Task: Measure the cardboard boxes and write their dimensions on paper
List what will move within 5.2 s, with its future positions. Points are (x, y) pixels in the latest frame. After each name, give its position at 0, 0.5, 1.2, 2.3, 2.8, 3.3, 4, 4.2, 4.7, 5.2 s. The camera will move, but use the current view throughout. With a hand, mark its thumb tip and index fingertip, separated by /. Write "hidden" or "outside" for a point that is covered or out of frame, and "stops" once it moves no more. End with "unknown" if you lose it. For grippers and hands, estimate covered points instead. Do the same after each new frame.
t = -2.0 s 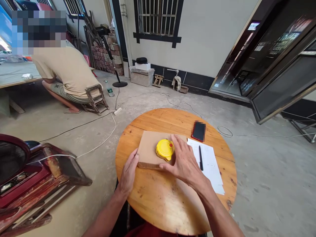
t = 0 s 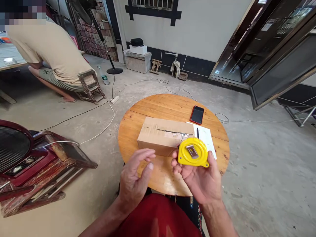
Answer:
yellow tape measure: (193, 153) (172, 171) (170, 175) (183, 188) (231, 165) (217, 132) (211, 130) (212, 132) (211, 132) (217, 142)
left hand: (151, 162)/(153, 153) (167, 178)/(170, 159) (166, 186)/(167, 164) (169, 178)/(167, 179) (136, 141)/(133, 147) (147, 121)/(141, 128) (149, 123)/(141, 129) (149, 123)/(143, 129) (149, 123)/(143, 128) (145, 114)/(142, 119)
right hand: (209, 148)/(181, 146) (169, 184)/(176, 154) (173, 187)/(175, 170) (184, 202)/(181, 177) (237, 175)/(227, 156) (219, 133)/(217, 129) (216, 131)/(211, 128) (217, 132)/(212, 128) (217, 134)/(211, 129) (223, 150)/(215, 135)

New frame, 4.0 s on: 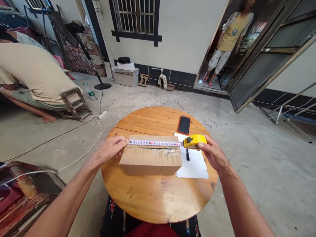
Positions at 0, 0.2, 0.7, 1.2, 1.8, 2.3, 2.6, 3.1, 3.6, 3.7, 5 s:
yellow tape measure: (195, 141) (196, 143) (195, 143) (201, 153) (206, 227) outside outside outside outside outside (168, 216)
left hand: (131, 141)/(123, 149) (131, 142)/(125, 149) (131, 141)/(126, 148) (126, 133)/(123, 138) (136, 128)/(133, 131) (150, 128)/(147, 131) (154, 130)/(152, 129) (139, 169)/(142, 134) (140, 167)/(141, 135) (139, 169)/(142, 136) (139, 173)/(135, 146)
right hand: (197, 143)/(194, 139) (198, 144)/(194, 140) (198, 146)/(194, 141) (205, 164)/(196, 148) outside/(183, 213) outside/(161, 224) outside/(150, 221) (157, 228)/(151, 223) (156, 228)/(149, 227) (153, 219)/(146, 224) outside/(154, 197)

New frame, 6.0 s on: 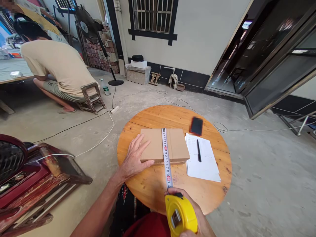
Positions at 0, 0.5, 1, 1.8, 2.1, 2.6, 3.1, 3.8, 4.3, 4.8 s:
yellow tape measure: (181, 213) (193, 221) (197, 227) (189, 174) (167, 143) (163, 134) stops
black pen: (198, 150) (198, 150) (198, 150) (198, 150) (198, 150) (198, 150) (198, 150) (197, 164) (208, 172) (250, 180)
left hand: (153, 160)/(150, 142) (149, 155)/(146, 136) (152, 142)/(152, 141) (134, 178)/(132, 162) (139, 176)/(135, 164) (145, 177)/(138, 164) (144, 172)/(138, 159) (154, 182)/(156, 177) (184, 185)/(191, 175) (187, 190)/(192, 180)
right hand: outside/(169, 193) outside/(173, 200) outside/(177, 209) (182, 181)/(186, 157) (161, 153)/(164, 135) (186, 167)/(188, 157) (184, 175)/(181, 165) (201, 177)/(195, 176) (209, 178)/(201, 177) (273, 185)/(257, 177)

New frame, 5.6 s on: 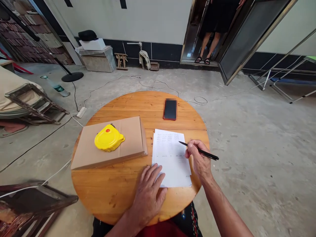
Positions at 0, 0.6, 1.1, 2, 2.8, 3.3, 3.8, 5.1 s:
black pen: (199, 151) (191, 146) (192, 148) (190, 148) (191, 148) (191, 148) (193, 148) (194, 149)
left hand: (162, 184)/(166, 176) (171, 175)/(176, 168) stops
right hand: (187, 143)/(186, 145) (180, 140)/(178, 141) (181, 142)/(180, 145) (180, 142)/(178, 145) (181, 141)/(180, 145) (181, 142)/(180, 145) (183, 141)/(182, 145) (184, 142)/(183, 145)

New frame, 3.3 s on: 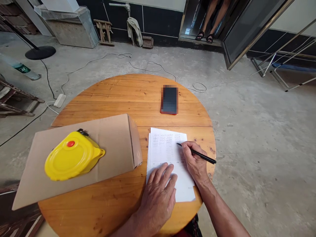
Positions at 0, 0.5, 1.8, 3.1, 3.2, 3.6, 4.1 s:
black pen: (197, 153) (199, 153) (201, 153) (202, 153) (201, 152) (200, 153) (206, 155)
right hand: (184, 145)/(182, 149) (187, 144)/(184, 147) (188, 144)/(186, 147) (190, 143)/(187, 147) (189, 143)/(186, 147) (189, 144)/(186, 147) (192, 143)/(191, 143)

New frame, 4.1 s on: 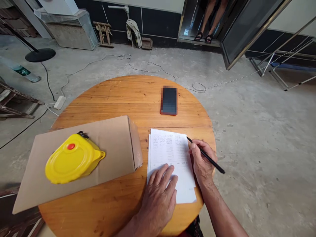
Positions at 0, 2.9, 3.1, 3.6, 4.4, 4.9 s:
black pen: (206, 155) hidden (181, 140) stops
smartphone in red case: (169, 101) (180, 133) (174, 190) (175, 217) (179, 202) (181, 200)
right hand: (193, 144)/(191, 144) (183, 145)/(189, 122) (172, 203)/(191, 174) (195, 220)/(193, 198) (208, 223)/(189, 205) (207, 229)/(187, 210)

